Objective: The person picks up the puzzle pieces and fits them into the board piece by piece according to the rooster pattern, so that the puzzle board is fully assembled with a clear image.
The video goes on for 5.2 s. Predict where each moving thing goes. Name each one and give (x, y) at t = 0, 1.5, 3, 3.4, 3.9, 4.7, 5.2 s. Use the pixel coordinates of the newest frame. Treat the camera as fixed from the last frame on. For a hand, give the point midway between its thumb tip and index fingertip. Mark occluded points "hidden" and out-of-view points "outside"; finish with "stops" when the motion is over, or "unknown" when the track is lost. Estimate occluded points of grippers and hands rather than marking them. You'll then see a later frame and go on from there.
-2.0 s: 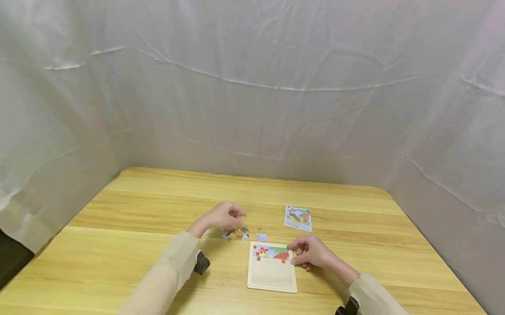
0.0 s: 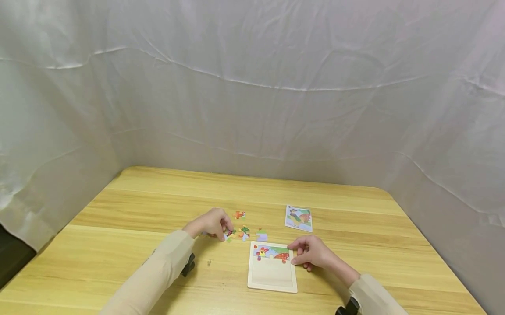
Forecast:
purple striped rooster chest puzzle piece: (229, 234) (247, 239) (259, 261) stops
left hand: (229, 236) (250, 232) (256, 258) (256, 261) (257, 263) (258, 266) (261, 265)

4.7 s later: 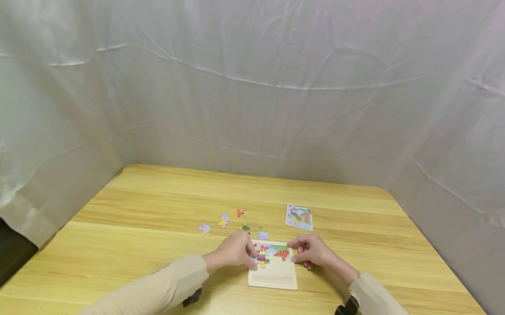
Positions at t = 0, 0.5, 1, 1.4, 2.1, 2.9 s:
left hand: (258, 264) (262, 263) (261, 264) (261, 264) (258, 263) (247, 220)

